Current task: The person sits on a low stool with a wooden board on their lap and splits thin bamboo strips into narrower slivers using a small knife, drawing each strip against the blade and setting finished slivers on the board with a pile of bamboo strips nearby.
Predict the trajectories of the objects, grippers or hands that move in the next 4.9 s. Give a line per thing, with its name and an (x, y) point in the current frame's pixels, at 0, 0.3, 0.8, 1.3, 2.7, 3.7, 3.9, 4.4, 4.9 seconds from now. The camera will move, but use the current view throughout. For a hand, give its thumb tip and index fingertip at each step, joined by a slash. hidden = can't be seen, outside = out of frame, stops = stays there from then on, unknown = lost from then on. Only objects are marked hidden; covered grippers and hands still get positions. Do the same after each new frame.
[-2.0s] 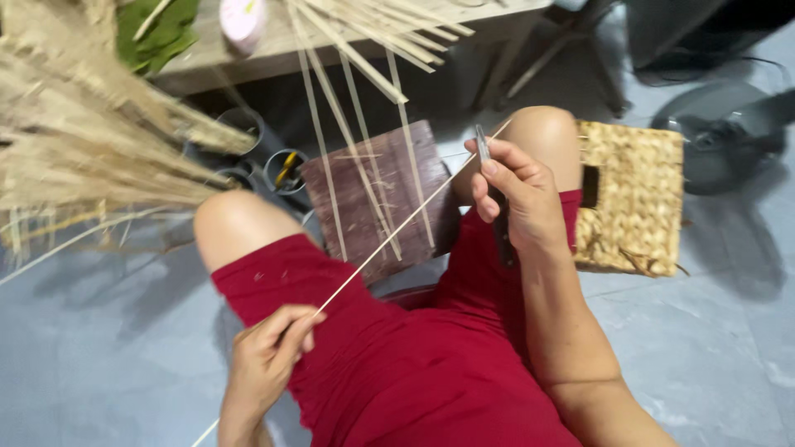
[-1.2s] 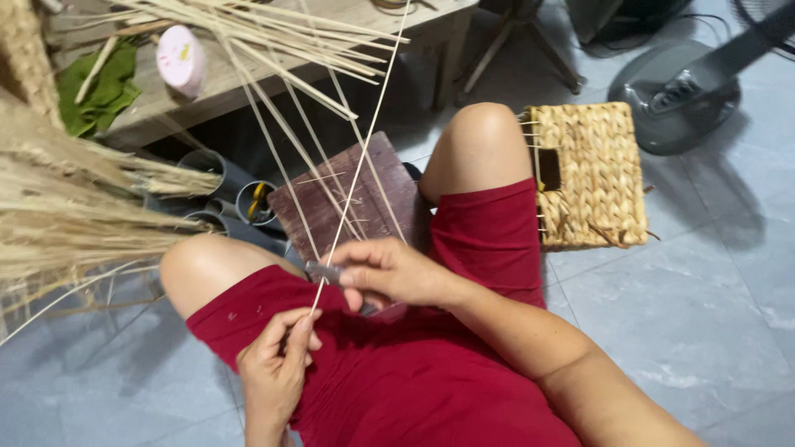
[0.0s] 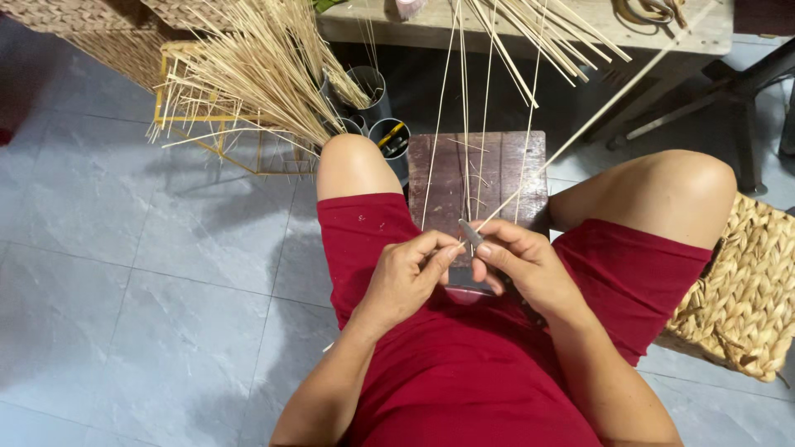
small knife with black handle: (494, 263) (493, 264) (549, 272) (456, 264) (558, 240) (496, 251) (515, 251) (553, 239) (582, 230)
thin bamboo strip: (515, 195) (513, 200) (483, 209) (483, 206) (476, 225) (488, 212) (493, 211) (474, 225) (433, 245)
left hand: (454, 250)/(457, 247) (440, 255)/(443, 255) (423, 257)/(427, 256) (417, 255)/(423, 252) (389, 271)/(394, 269) (410, 266)/(413, 261) (406, 268)/(409, 267) (384, 274)/(388, 272) (348, 286)/(356, 284)
right hand: (484, 247)/(466, 230) (486, 241)/(469, 227) (541, 219)/(529, 186) (454, 256)/(435, 236) (557, 201)/(541, 183) (488, 234)/(469, 216) (504, 226)/(486, 205) (548, 208)/(534, 190) (588, 190)/(578, 171)

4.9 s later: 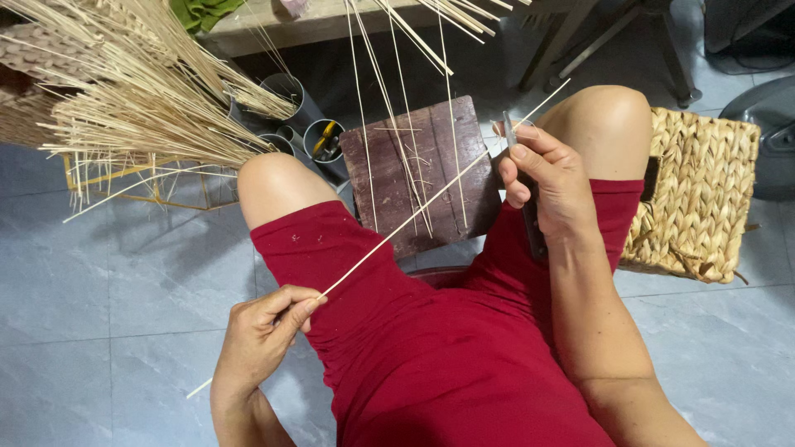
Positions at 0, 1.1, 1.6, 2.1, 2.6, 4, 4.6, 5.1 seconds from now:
small knife with black handle: (524, 186) (438, 229) (431, 242) (475, 215) (439, 240) (512, 197) (455, 244) (501, 199)
thin bamboo strip: (385, 240) (420, 186) (424, 191) (436, 191) (427, 192) (433, 184) (439, 190) (449, 189)
left hand: (314, 303)/(321, 298) (380, 246)/(388, 243) (388, 240)/(394, 235) (388, 244)/(396, 244) (391, 241)/(396, 242) (366, 263)/(374, 261) (390, 251)/(396, 248) (386, 258)/(391, 260)
right hand: (519, 146)/(506, 129) (425, 215)/(403, 196) (420, 232)/(398, 213) (459, 188)/(438, 174) (426, 226)/(404, 216) (506, 160)/(488, 137) (437, 225)/(418, 210) (491, 168)/(472, 152)

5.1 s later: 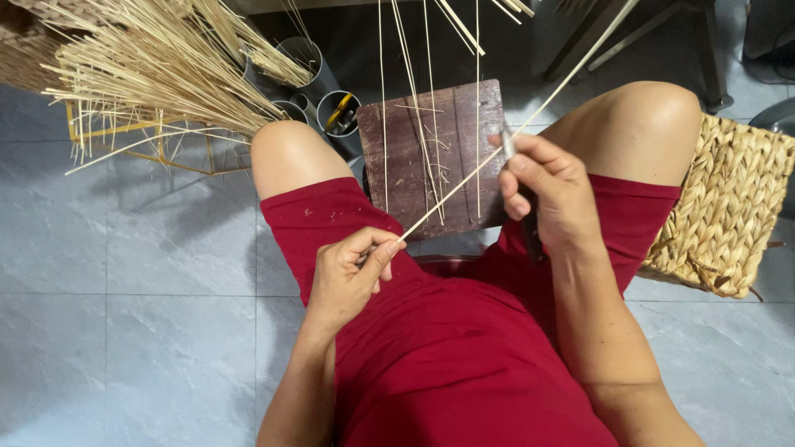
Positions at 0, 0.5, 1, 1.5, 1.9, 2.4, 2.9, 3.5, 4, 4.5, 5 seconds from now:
small knife with black handle: (522, 192) (477, 222) (495, 214) (467, 230) (519, 198) (520, 197) (477, 211) (398, 241) (403, 232) (467, 191) (443, 202)
thin bamboo strip: (470, 176) (466, 174) (462, 177) (456, 174) (478, 167) (487, 161) (445, 162) (432, 123) (442, 117) (461, 132) (458, 128)
left hand: (397, 242)/(401, 244) (402, 232)/(408, 229) (401, 236)/(407, 237) (399, 235)/(405, 236) (380, 249)/(387, 249) (374, 254)/(382, 253) (355, 253)/(363, 250) (354, 235)/(357, 228) (350, 236)/(355, 230) (341, 244)/(346, 240) (346, 243)/(350, 237)
right hand: (516, 158)/(497, 140) (464, 200)/(444, 184) (480, 181)/(460, 170) (449, 208)/(430, 193) (508, 163)/(490, 150) (510, 166)/(494, 150) (463, 195)/(446, 169) (388, 225)/(365, 214) (392, 222)/(370, 206) (457, 165)/(436, 148) (434, 183)/(412, 167)

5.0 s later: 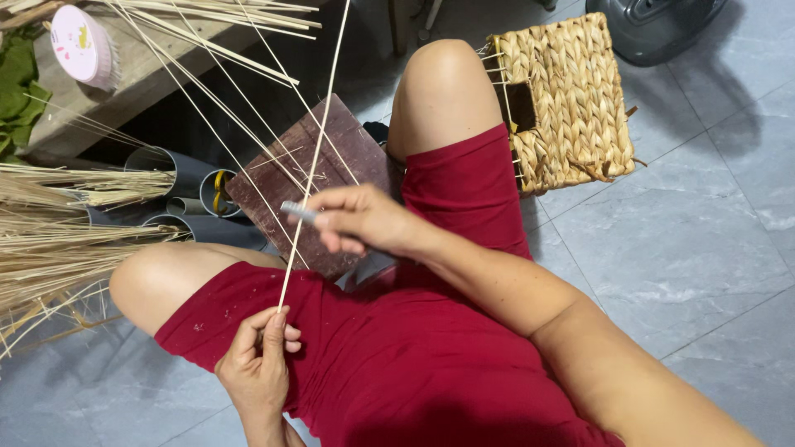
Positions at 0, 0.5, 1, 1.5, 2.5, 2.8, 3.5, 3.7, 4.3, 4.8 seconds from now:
small knife with black handle: (338, 232) (320, 270) (320, 281) (326, 276) (344, 226) (358, 210) (382, 197) (385, 193) (446, 130) (445, 96)
thin bamboo strip: (316, 159) (299, 157) (303, 156) (310, 156) (318, 166) (329, 167) (349, 147) (352, 143) (392, 122) (396, 95)
left hand: (279, 315)/(280, 306) (278, 310)/(283, 302) (281, 307)/(283, 299) (284, 303)/(286, 295) (284, 318)/(288, 311) (280, 325)/(283, 319) (267, 335)/(274, 330) (266, 338)/(273, 333) (256, 356)/(263, 351) (343, 267)/(350, 244)
right hand: (318, 221)/(292, 218) (305, 264)/(276, 260) (306, 273)/(279, 272) (310, 271)/(285, 271) (328, 213)/(303, 208) (338, 195)/(316, 187) (357, 177)/(337, 166) (360, 172)/(341, 163) (433, 87)/(416, 65) (432, 50)/(421, 35)

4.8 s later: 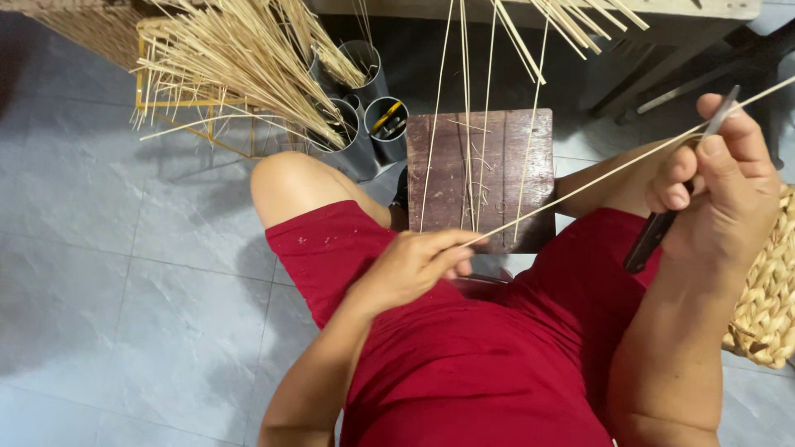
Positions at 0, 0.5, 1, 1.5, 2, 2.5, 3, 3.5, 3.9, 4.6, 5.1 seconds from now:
small knife with black handle: (681, 184) (662, 194) (654, 201) (648, 202) (637, 204) (629, 212) (619, 213) (614, 200) (596, 192) (520, 220) (504, 225)
thin bamboo strip: (646, 154) (352, 86) hidden hidden hidden hidden hidden hidden hidden hidden hidden
thin bamboo strip: (441, 81) (441, 81) (441, 81) (441, 81) (441, 81) (441, 81) (445, 81) (440, 97) (429, 125) (519, 174) (510, 184)
left hand: (468, 250)/(483, 237) (358, 137)/(367, 126) (308, 111)/(311, 104) (319, 123)/(303, 111) (368, 147)/(344, 151) (449, 152)/(444, 148) (439, 137)/(432, 138) (443, 134)/(444, 135) (433, 142)/(438, 146) (459, 231)/(460, 233) (437, 235)/(444, 238)
right hand: (711, 141)/(709, 122) (687, 156)/(684, 140) (673, 166)/(668, 156) (666, 168)/(658, 159) (655, 166)/(644, 160) (642, 175)/(631, 160) (631, 175)/(619, 157) (626, 161)/(615, 143) (608, 150)/(592, 135) (503, 196)/(489, 186) (491, 200)/(472, 191)

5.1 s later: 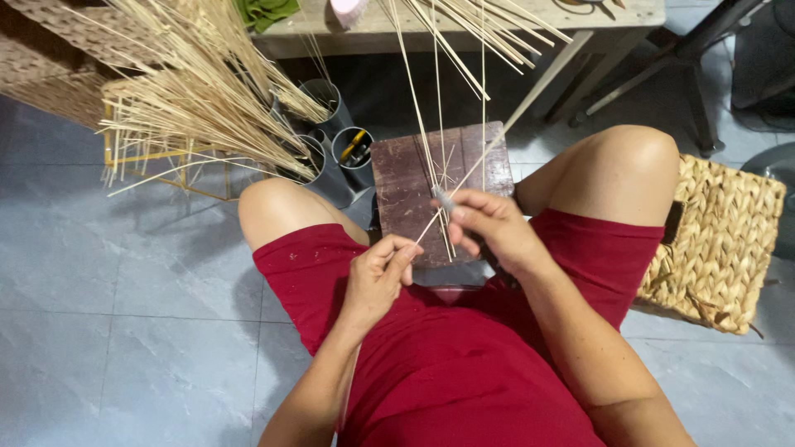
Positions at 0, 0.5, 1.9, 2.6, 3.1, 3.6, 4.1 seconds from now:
small knife with black handle: (472, 233) (559, 203) (475, 257) (453, 267) (475, 251) (508, 230) (543, 197)
thin bamboo strip: (453, 192) (426, 240) (410, 262) (389, 280) (385, 293) (387, 287) (368, 291)
left hand: (412, 251)/(419, 254) (358, 292)/(365, 297) (394, 277)/(400, 282) (407, 264)/(407, 270) (397, 278)/(398, 284) (387, 290)/(386, 294) (366, 291)/(372, 295)
right hand: (456, 212)/(437, 205) (565, 158)/(549, 143) (464, 231)/(445, 221) (443, 249)/(423, 237) (464, 230)/(444, 224) (494, 202)/(476, 191) (539, 156)/(526, 142)

